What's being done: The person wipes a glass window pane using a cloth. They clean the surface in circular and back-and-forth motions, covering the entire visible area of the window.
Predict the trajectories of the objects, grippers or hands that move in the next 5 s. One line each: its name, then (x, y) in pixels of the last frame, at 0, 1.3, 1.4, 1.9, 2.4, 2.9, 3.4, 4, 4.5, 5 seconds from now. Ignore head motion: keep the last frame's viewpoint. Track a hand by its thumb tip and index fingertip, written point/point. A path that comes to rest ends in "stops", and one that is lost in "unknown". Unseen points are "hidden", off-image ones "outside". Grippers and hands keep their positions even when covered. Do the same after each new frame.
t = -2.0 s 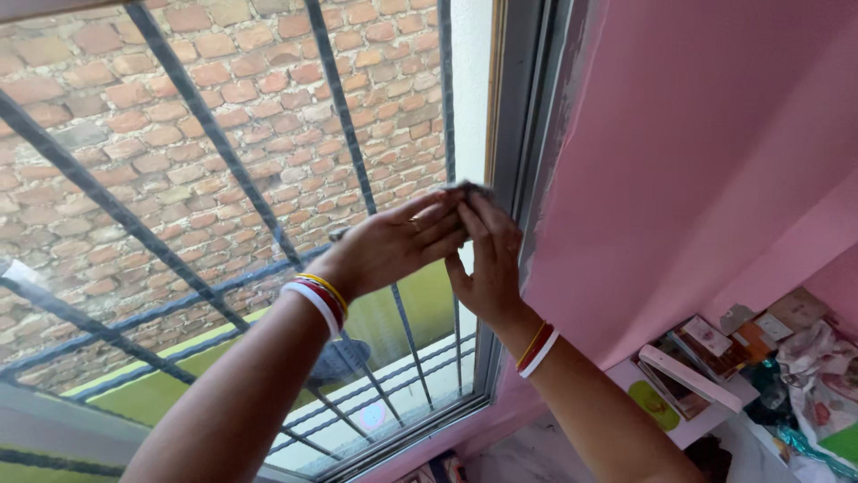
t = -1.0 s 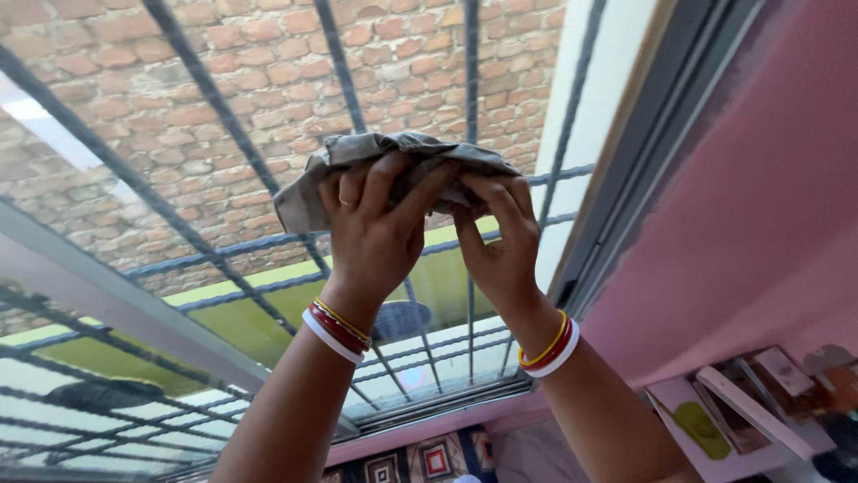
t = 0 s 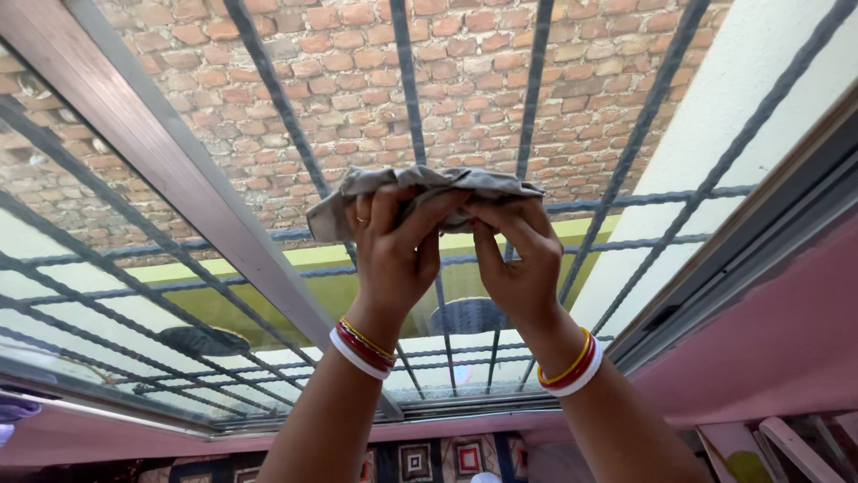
grey cloth: (422, 188) (371, 250) (396, 222) (464, 229) (570, 157) (580, 219) (688, 156) (570, 183) (527, 245) (399, 162)
left hand: (432, 215)/(460, 190) (396, 290)/(386, 249) (418, 265)/(418, 223) (469, 271)/(477, 234) (568, 210)/(598, 166) (569, 250)/(616, 220) (674, 204)/(734, 160) (557, 223)/(580, 202) (508, 278)/(539, 255) (412, 207)/(434, 176)
right hand: (479, 217)/(474, 202) (417, 275)/(393, 254) (451, 252)/(430, 228) (506, 244)/(490, 238) (620, 208)/(616, 168) (630, 254)/(622, 223) (710, 195)/(751, 152) (588, 226)/(615, 194) (548, 269)/(554, 254) (474, 212)/(461, 177)

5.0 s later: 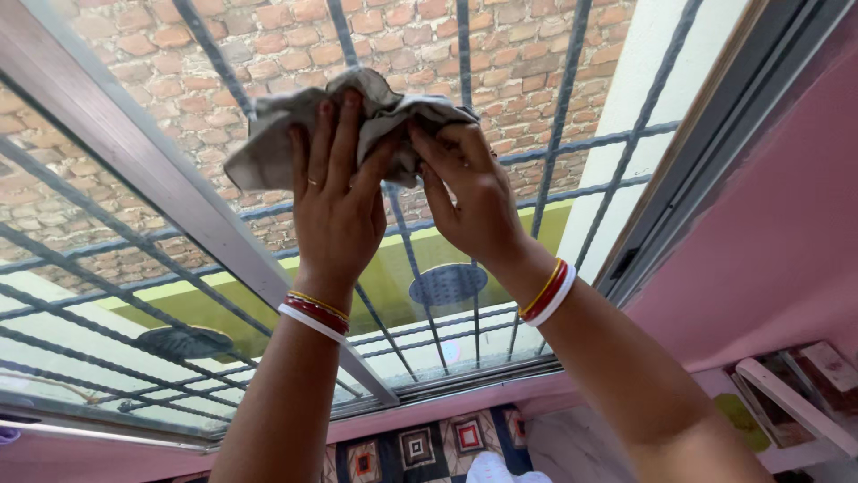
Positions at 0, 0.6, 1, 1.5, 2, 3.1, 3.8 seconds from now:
grey cloth: (355, 127) (345, 191) (330, 205) (406, 177) (439, 223) hidden (590, 211)
left hand: (374, 173)/(392, 139) (356, 233)/(359, 196) (363, 240)/(336, 199) (428, 213)/(430, 174) (449, 240)/(463, 223) unknown
right hand: (433, 170)/(416, 135) (401, 221)/(373, 191) (366, 242)/(344, 205) (454, 209)/(443, 173) (489, 238)/(471, 218) unknown

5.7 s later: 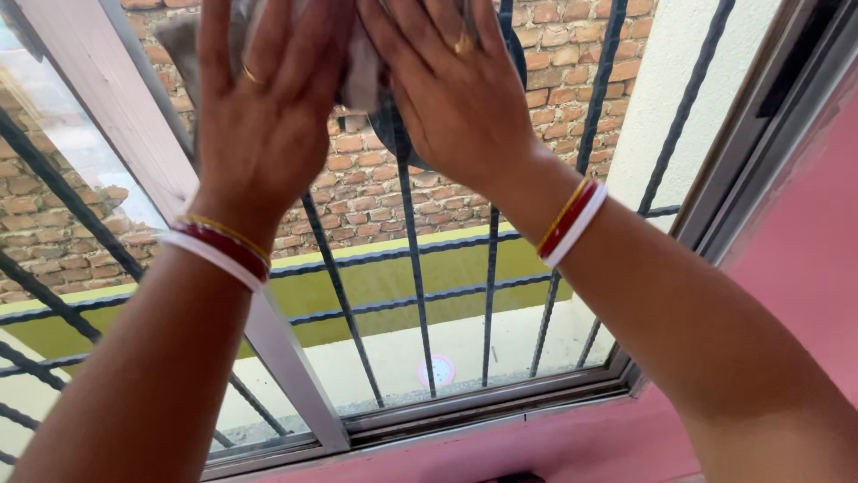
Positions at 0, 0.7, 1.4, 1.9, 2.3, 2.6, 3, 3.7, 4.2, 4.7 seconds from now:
grey cloth: (315, 47) (326, 108) (452, 145) (588, 52) (588, 158) (674, 50) (660, 149) (633, 170) (546, 138) (513, 229)
left hand: (321, 59)/outside (339, 138)/(323, 66) (456, 181)/(457, 121) (584, 59)/(589, 5) (574, 187)/(616, 134) (665, 78)/(700, 2) (648, 189)/(688, 133) (610, 198)/(657, 155) (535, 174)/(571, 150) (509, 270)/(525, 235)
right hand: (395, 65)/(371, 6) (391, 108)/(339, 64) (493, 157)/(464, 121) (619, 60)/(616, 13) (626, 166)/(609, 124) (722, 59)/(711, 1) (683, 174)/(686, 125) (652, 201)/(666, 152) (584, 180)/(581, 134) (540, 248)/(534, 213)

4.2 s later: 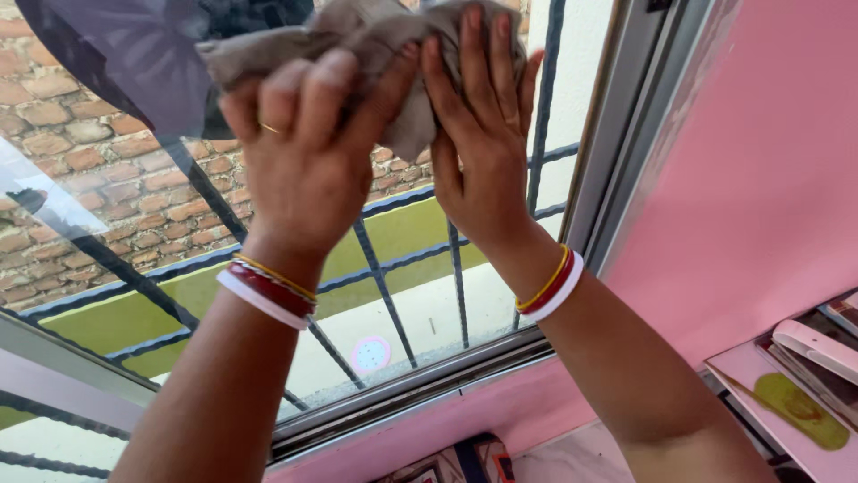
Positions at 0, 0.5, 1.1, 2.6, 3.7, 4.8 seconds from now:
grey cloth: (382, 67) (373, 197) (183, 225) (345, 265) (440, 282) (514, 209)
left hand: (374, 121)/(406, 79) (374, 251)/(380, 205) (237, 271)/(186, 212) (367, 295)/(352, 252) (427, 307)/(458, 275) (503, 249)/(538, 217)
right hand: (456, 121)/(434, 57) (421, 215)/(401, 172) (247, 246)/(212, 194) (383, 280)/(368, 243) (479, 297)/(471, 261) (554, 250)/(552, 206)

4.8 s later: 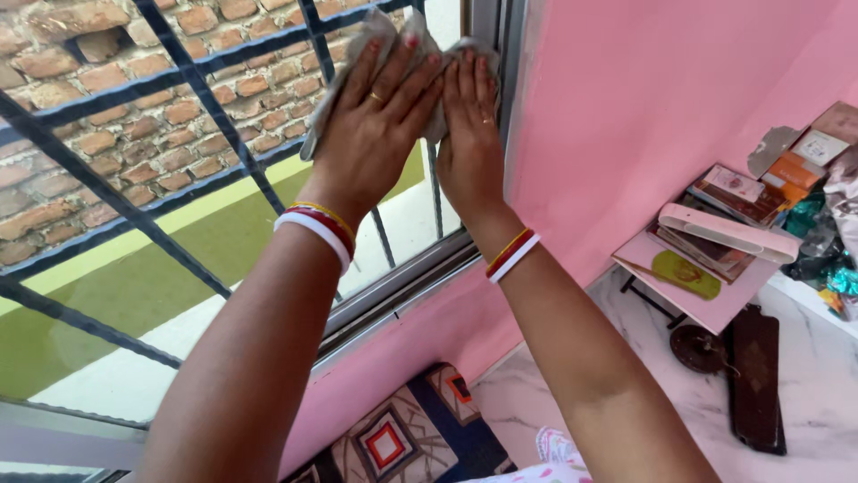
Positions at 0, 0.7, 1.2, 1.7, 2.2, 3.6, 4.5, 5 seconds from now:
grey cloth: (409, 78) (392, 163) (431, 204) (352, 168) (368, 243) (38, 262) outside (120, 353)
left hand: (406, 128)/(436, 79) (389, 198)/(423, 155) (439, 230)/(463, 193) (365, 209)/(388, 167) (363, 272)/(384, 231) (111, 301)/(84, 259) (33, 243)/outside (189, 362)/(140, 337)
right hand: (461, 127)/(449, 69) (415, 202)/(432, 155) (438, 233)/(466, 199) (384, 221)/(408, 172) (378, 276)/(394, 235) (141, 269)/(103, 245) outside (182, 351)/(139, 331)

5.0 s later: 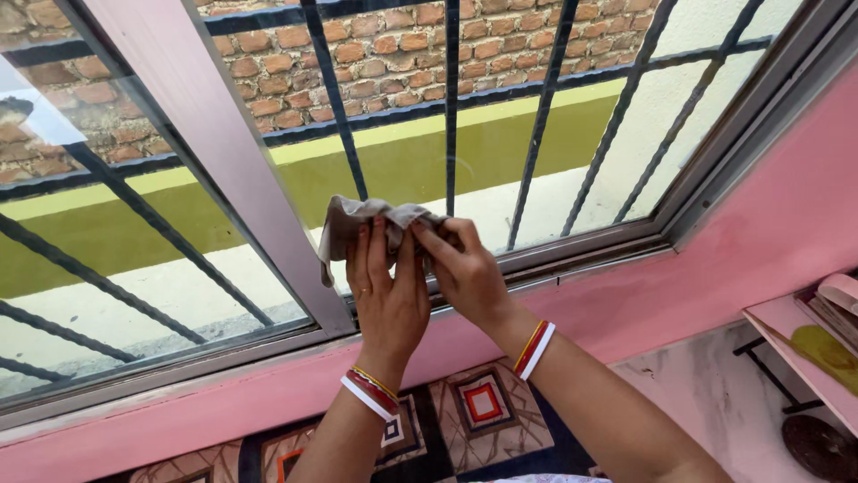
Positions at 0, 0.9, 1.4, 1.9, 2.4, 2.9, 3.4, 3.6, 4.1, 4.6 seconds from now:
grey cloth: (382, 228) (400, 228) (457, 243) (561, 143) (546, 231) (613, 136) (603, 186) (633, 100) (626, 181) (744, 86)
left hand: (418, 256)/(403, 219) (444, 257)/(422, 216) (471, 281)/(460, 250) (513, 191)/(541, 158) (525, 259)/(545, 229) (616, 178)/(644, 138) (593, 220)/(620, 186) (639, 141)/(673, 101) (632, 222)/(665, 184) (718, 144)/(774, 97)
right hand: (425, 244)/(411, 212) (463, 231)/(447, 208) (493, 249)/(481, 237) (576, 179)/(581, 145) (555, 246)/(557, 230) (608, 189)/(623, 160) (594, 225)/(610, 190) (674, 167)/(651, 137) (635, 218)/(631, 197) (752, 159)/(752, 125)

